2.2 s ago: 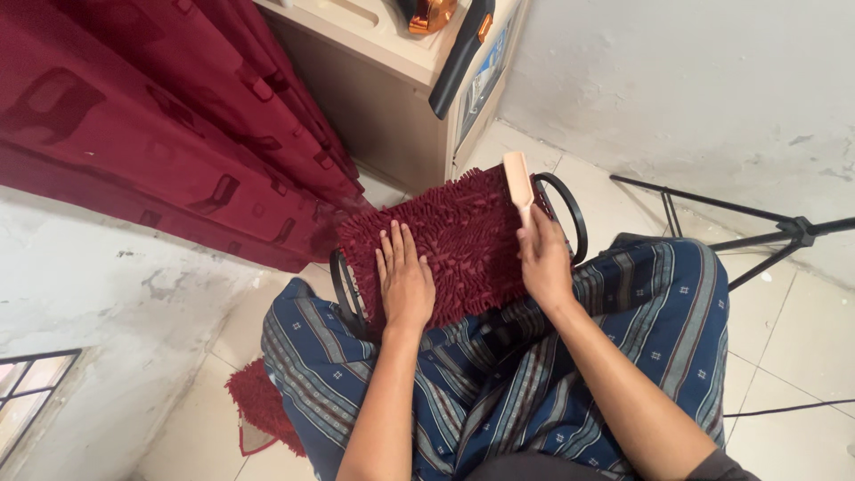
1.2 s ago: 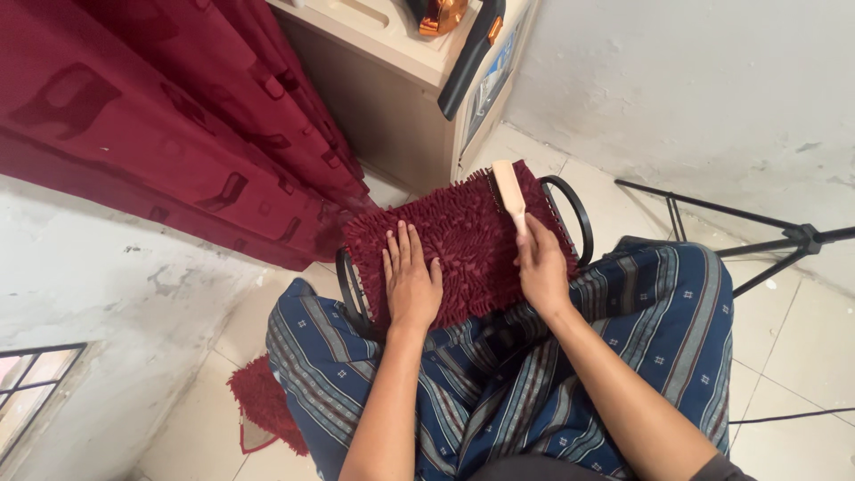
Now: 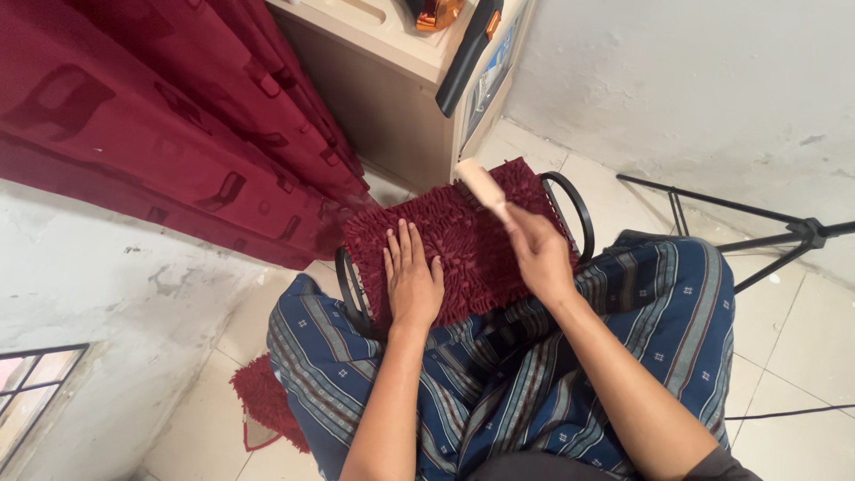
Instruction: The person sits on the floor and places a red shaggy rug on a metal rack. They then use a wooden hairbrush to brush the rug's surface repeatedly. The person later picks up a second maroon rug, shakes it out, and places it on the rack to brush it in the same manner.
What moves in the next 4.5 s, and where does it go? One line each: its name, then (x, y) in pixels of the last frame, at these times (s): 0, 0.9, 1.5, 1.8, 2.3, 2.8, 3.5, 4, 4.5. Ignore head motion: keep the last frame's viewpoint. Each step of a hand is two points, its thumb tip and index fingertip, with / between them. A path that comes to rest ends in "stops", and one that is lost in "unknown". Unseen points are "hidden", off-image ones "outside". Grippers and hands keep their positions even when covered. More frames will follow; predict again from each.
wooden hairbrush: (489, 194) (515, 182) (517, 179) (493, 181) (501, 183) (507, 190) (522, 184) (491, 199) (510, 195)
left hand: (436, 258)/(409, 224) (437, 259)/(411, 224) (437, 259)/(411, 225) (436, 258)/(411, 225) (437, 258)/(412, 225) (438, 259)/(413, 226) (437, 259)/(412, 226) (437, 260)/(412, 227) (456, 270)/(419, 226)
right hand: (511, 228)/(511, 205) (525, 218)/(526, 200) (528, 210)/(532, 189) (522, 226)/(519, 204) (522, 229)/(521, 203) (522, 219)/(522, 202) (527, 223)/(532, 197) (514, 243)/(512, 220) (531, 243)/(539, 228)

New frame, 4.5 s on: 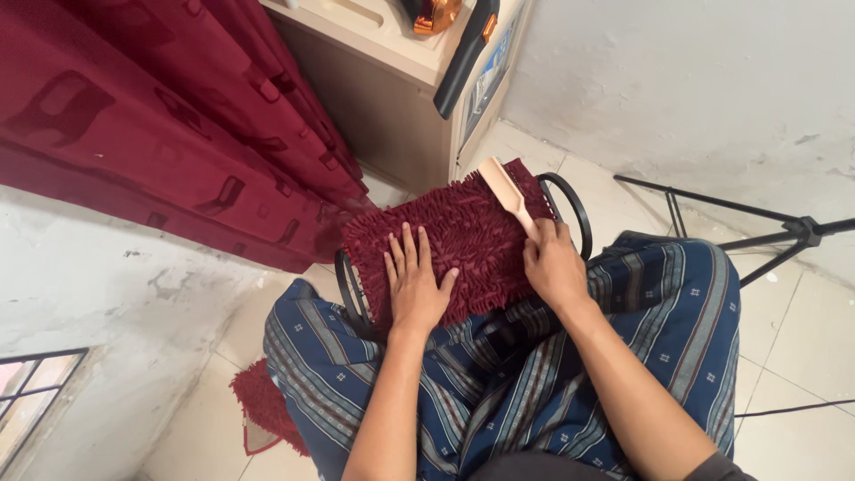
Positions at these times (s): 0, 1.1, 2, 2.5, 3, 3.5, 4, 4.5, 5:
wooden hairbrush: (509, 195) (530, 223) (507, 214) (524, 211) (524, 213) (524, 217) (534, 210) (505, 218) (497, 220)
maroon shaggy rug: (457, 249) (463, 265) (468, 256) (469, 256) (460, 259) stops
left hand: (455, 270)/(418, 226) (456, 276)/(437, 230) (462, 270)/(440, 229) (460, 266)/(440, 233) (403, 226)/(394, 203) (398, 204)/(392, 197) (444, 219)/(441, 200) (511, 256)/(504, 249) (495, 258)/(482, 238)
right hand: (530, 243)/(538, 227) (540, 271)/(553, 256) (517, 256)/(524, 233) (522, 257)/(532, 231) (542, 258)/(551, 234) (538, 268)/(546, 247) (544, 260)/(552, 243) (512, 272)/(514, 253) (526, 261)/(532, 221)

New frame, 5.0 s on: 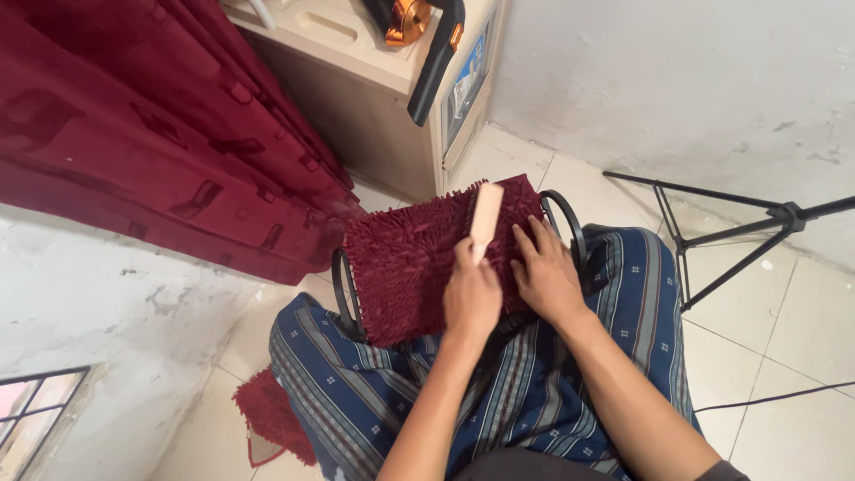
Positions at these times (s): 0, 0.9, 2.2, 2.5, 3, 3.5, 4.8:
wooden hairbrush: (484, 224) (456, 228) (454, 234) (365, 238) (414, 231) (425, 234) (495, 203)
left hand: (483, 262)/(470, 243) (458, 263)/(446, 257) (451, 270)/(440, 263) (386, 275)/(371, 266) (421, 265)/(405, 247) (445, 263)/(416, 244) (496, 241)/(475, 212)
right hand: (515, 264)/(518, 224) (479, 288)/(482, 248) (481, 284)/(482, 244) (479, 282)/(482, 242) (480, 283)/(483, 243) (482, 281)/(485, 242) (479, 289)/(484, 245)

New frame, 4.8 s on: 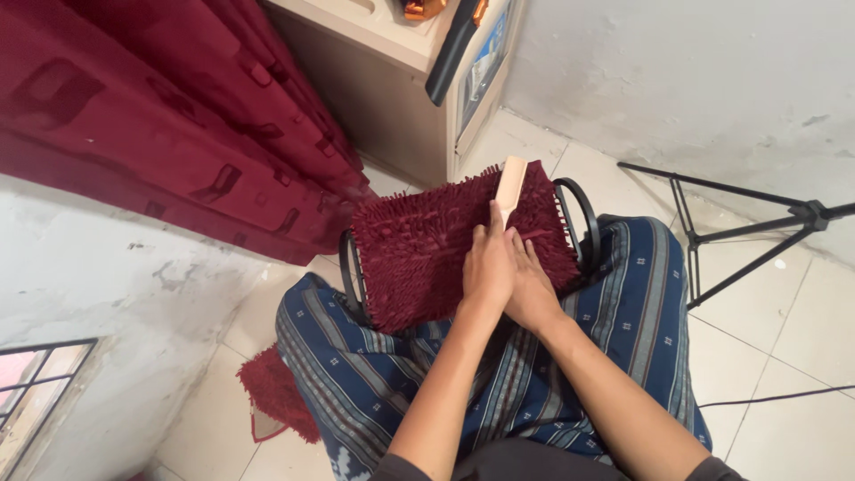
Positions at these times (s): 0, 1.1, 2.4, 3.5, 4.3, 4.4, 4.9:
wooden hairbrush: (508, 194) (388, 244) (502, 239) (504, 238) (510, 217) (507, 216) (501, 211)
maroon shaggy rug: (461, 247) (461, 247) (461, 247) (458, 242) (462, 213) (460, 212) (455, 209)
black metal rack: (468, 253) (468, 253) (468, 253) (467, 247) (470, 218) stops
left hand: (507, 231)/(487, 202) (398, 283)/(372, 257) (483, 293)/(464, 272) (424, 287)/(395, 253) (408, 288)/(410, 229) (406, 285)/(410, 227) (423, 287)/(413, 245)
right hand: (488, 280)/(494, 235) (491, 272)/(489, 233) (486, 261)/(483, 265) (516, 268)/(524, 250) (517, 250)/(527, 232) (515, 248)/(525, 230) (514, 245)/(522, 224)

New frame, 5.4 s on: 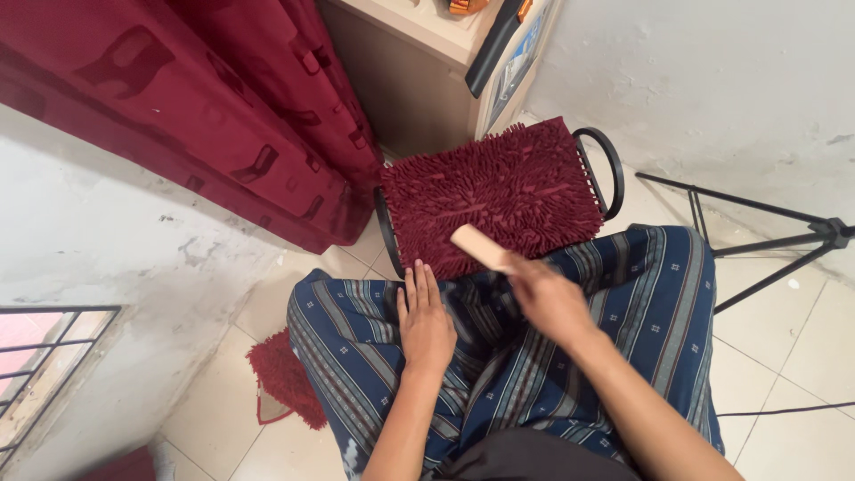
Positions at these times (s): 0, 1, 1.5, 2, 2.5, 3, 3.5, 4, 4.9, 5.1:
wooden hairbrush: (489, 253) (524, 231) (584, 219) (572, 226) (501, 249) (515, 246) (507, 234) (531, 220) (562, 203) (512, 219)
left hand: (439, 310)/(423, 266) (454, 299)/(433, 256) (456, 292)/(443, 248) (463, 290)/(461, 244) (469, 290)/(462, 243) stops
right hand: (516, 281)/(512, 255) (548, 268)/(545, 245) (594, 260)/(601, 240) (591, 264)/(593, 246) (517, 288)/(521, 268) (524, 287)/(528, 269) (517, 272)/(525, 261) (528, 260)/(537, 257) (566, 238)/(567, 234) (528, 258)/(529, 251)

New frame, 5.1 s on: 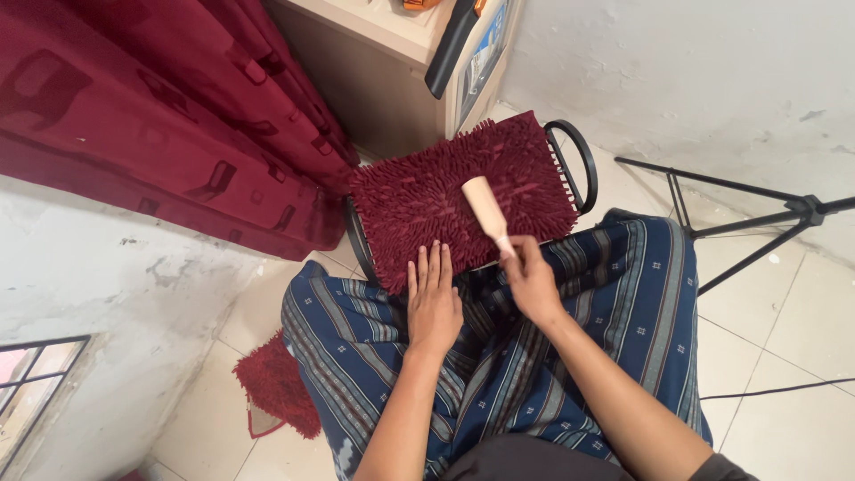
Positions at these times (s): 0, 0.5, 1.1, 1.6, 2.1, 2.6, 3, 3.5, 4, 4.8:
wooden hairbrush: (489, 215) (527, 195) (503, 207) (493, 210) (482, 216) (491, 220) (515, 208) (513, 201) (505, 192) (430, 228)
left hand: (452, 289)/(442, 245) (451, 290)/(442, 245) (452, 290)/(440, 244) (452, 289)/(441, 243) (453, 289)/(441, 243) (454, 288)/(442, 243) (453, 290)/(443, 244) (440, 279)/(433, 247) (403, 279)/(403, 247) (391, 274)/(367, 251)
right hand: (506, 254)/(507, 247) (541, 236)/(541, 224) (520, 244)/(523, 231) (515, 251)/(517, 236) (493, 259)/(497, 244) (496, 266)/(504, 254) (517, 251)/(527, 240) (513, 242)/(525, 227) (504, 234)/(513, 222) (444, 272)/(449, 256)

